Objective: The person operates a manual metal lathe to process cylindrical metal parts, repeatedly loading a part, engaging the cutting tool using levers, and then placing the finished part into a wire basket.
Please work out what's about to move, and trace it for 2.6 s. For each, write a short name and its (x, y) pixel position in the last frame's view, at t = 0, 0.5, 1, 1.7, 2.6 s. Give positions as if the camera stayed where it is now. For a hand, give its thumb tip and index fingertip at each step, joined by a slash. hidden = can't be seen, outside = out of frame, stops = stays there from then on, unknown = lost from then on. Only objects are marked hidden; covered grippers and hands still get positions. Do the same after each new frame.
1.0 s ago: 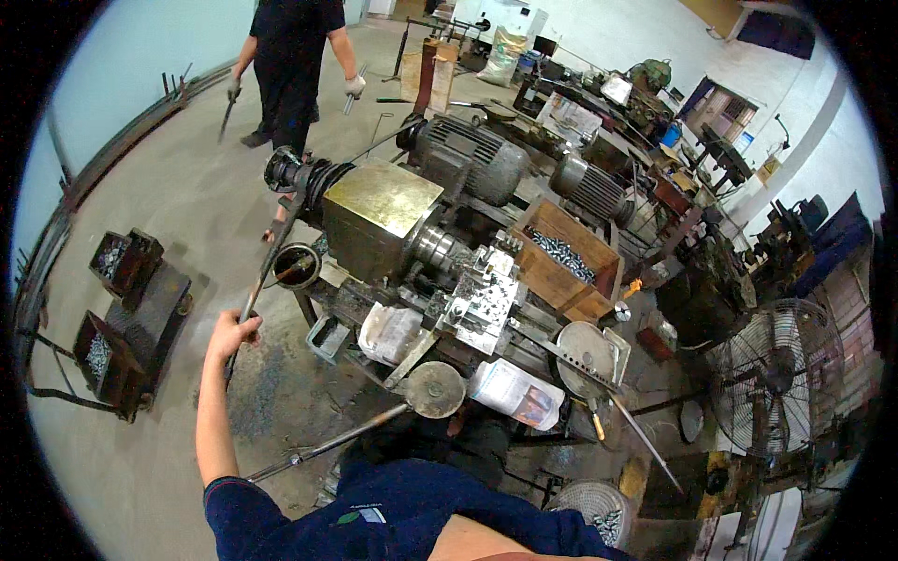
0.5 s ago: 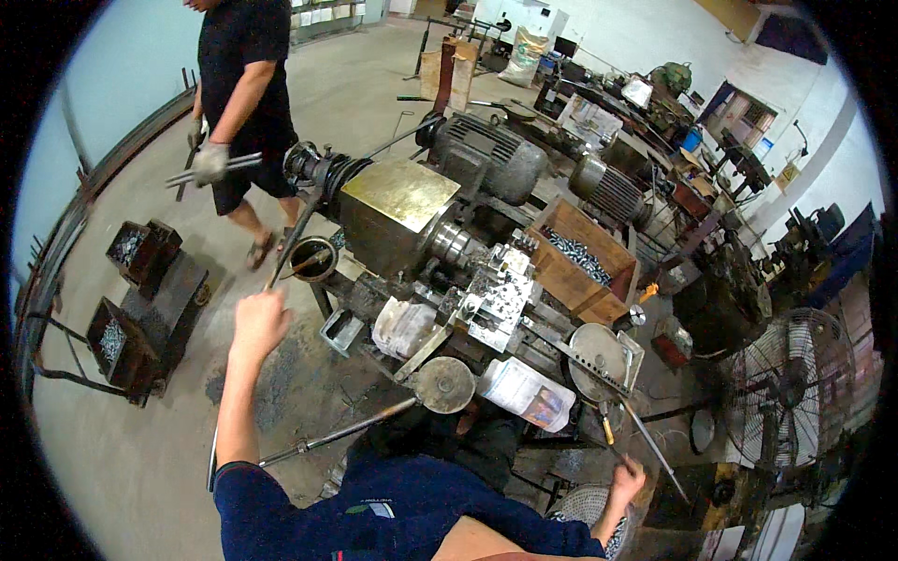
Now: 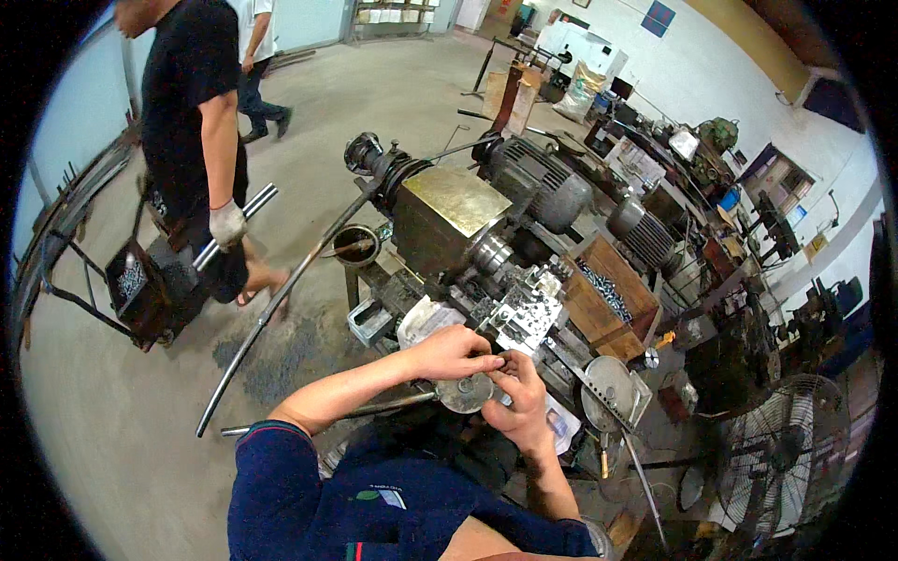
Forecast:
long curved metal clamping lever: (274, 304) (274, 304) (323, 250) (309, 254) (279, 232)
small cylindrical metal part: (500, 362) (489, 371) (515, 269) (506, 266) (506, 264)
left hand: (499, 364)/(482, 365) (492, 373)/(479, 376) (296, 272)/(301, 258) (278, 308)/(270, 303) (337, 313)/(333, 302)
right hand: (492, 400)/(491, 369) (495, 400)/(489, 380) (514, 293)/(515, 281) (503, 287)/(510, 280) (580, 363)/(585, 345)

